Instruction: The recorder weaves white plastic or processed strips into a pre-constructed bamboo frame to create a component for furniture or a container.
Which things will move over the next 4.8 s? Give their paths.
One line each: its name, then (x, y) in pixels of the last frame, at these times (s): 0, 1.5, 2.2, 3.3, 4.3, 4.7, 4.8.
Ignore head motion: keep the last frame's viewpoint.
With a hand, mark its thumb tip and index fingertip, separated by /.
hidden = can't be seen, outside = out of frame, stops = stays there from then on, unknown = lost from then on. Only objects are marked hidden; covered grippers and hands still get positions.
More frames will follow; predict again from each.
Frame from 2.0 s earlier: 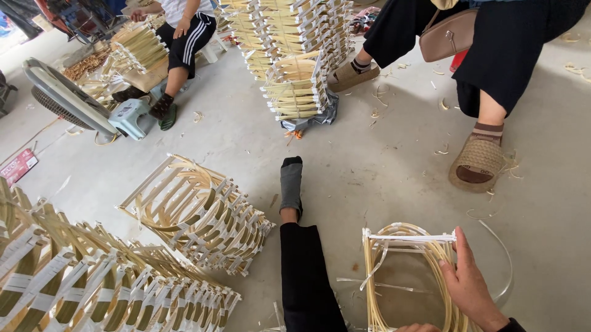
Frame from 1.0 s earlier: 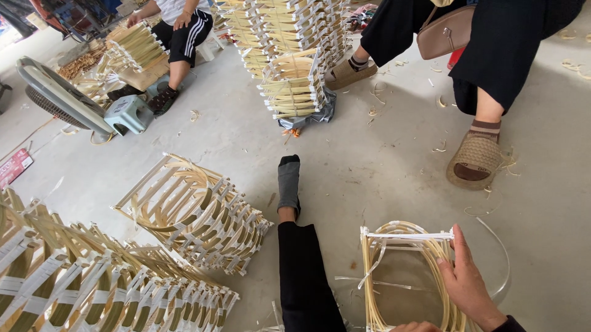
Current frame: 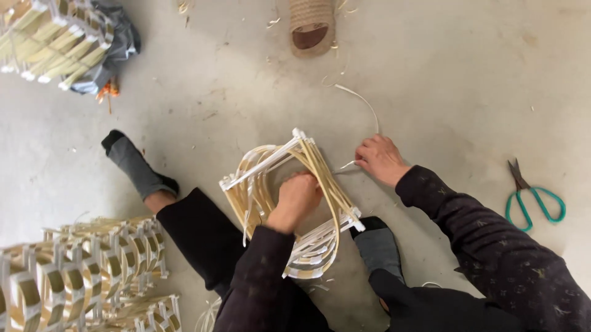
white plastic tying strip: (369, 148) (327, 168) (350, 179) (332, 163) (318, 176) (330, 177) (332, 178)
left hand: (322, 188)/(318, 184) (340, 210)/(333, 174) (342, 198)/(348, 194) (336, 204)/(339, 189) (304, 189)/(321, 203) (298, 184)/(310, 206) (300, 182)/(309, 206)
right hand: (358, 163)/(360, 158) (345, 186)/(338, 178) (353, 157)/(341, 146) (338, 165)/(335, 174) (316, 145)/(312, 142) (350, 137)/(346, 142) (342, 134)/(341, 140)

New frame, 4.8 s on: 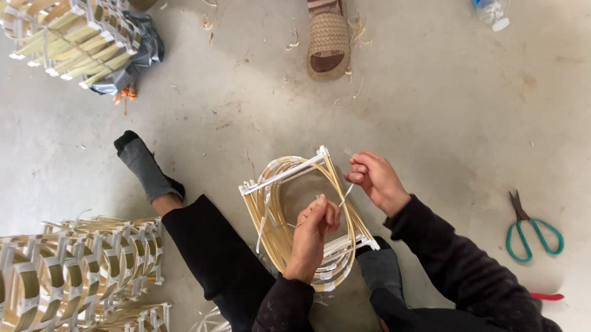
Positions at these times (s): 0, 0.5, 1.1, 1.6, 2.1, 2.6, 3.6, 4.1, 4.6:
stack of bamboo arch frames: (305, 218) (305, 218) (305, 218) (305, 218) (308, 210) (309, 209) (311, 207) (323, 210) (312, 191)
white plastic tying strip: (346, 195) (349, 181) (356, 175) (355, 182) (347, 187) (352, 190) (346, 184) (351, 186) hidden
left hand: (318, 196)/(325, 220) (326, 191)/(335, 209) (366, 182)/(362, 172) (348, 189)/(347, 189) (346, 189)/(349, 185) (354, 194)/(351, 185) (278, 238)/(244, 222) (296, 258)/(251, 240) (311, 276)/(309, 246)
right hand: (358, 154)/(356, 160) (371, 153)/(367, 160) (350, 188)/(342, 186) (363, 188)/(358, 181) (354, 185)/(346, 186) (357, 178)/(354, 191) (365, 168)/(360, 156) (357, 177)/(345, 174) (393, 162)/(385, 164)

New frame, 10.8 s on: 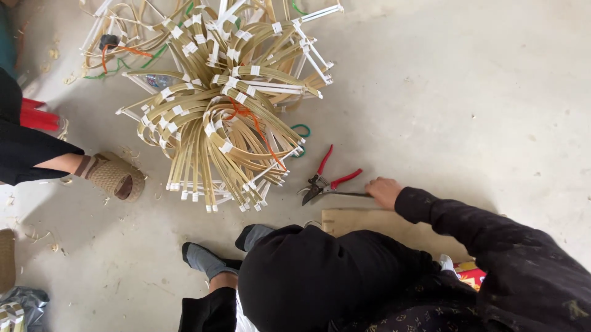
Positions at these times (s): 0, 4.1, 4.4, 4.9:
large bundle of bamboo arches: (226, 106) (226, 106) (226, 106) (244, 86)
orange tying string: (249, 118) (249, 118) (249, 118) (209, 115)
right hand: (378, 191)/(373, 187) (281, 280)/(276, 279) (161, 176)/(153, 160) (218, 136)/(209, 115)

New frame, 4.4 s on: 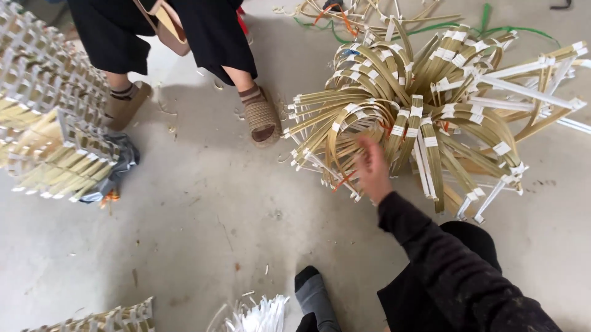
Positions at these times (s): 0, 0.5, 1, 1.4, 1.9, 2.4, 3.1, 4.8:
large bundle of bamboo arches: (416, 111) (443, 130) (435, 128) (435, 141) (426, 149) (426, 136) (428, 146) (431, 151)
orange tying string: (386, 131) (435, 148) (422, 155) (428, 180) (427, 189) (421, 180) (422, 178) (428, 181)
right hand: (357, 162)/(360, 144) (424, 170)/(435, 147) (418, 168)/(414, 172) (428, 205)/(423, 195) (426, 207)/(416, 213) (410, 251)/(414, 269) (423, 190)/(423, 195) (426, 207)/(424, 209)

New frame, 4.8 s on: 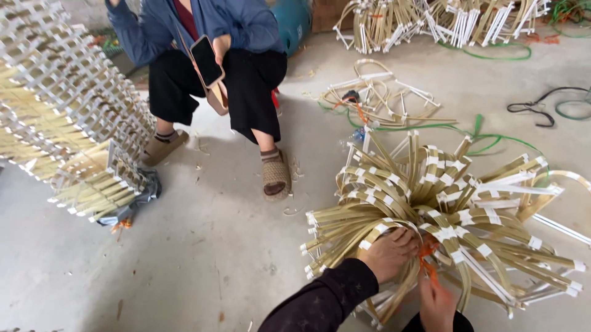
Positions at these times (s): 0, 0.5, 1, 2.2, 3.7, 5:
orange tying string: (427, 256) (418, 255) (409, 254) (384, 193) hidden hidden
left hand: (399, 262)/(416, 246) (395, 263)/(400, 253) (392, 256)/(401, 245) (368, 174)/(382, 191) (330, 294)/(293, 274) (285, 253)/(270, 240)

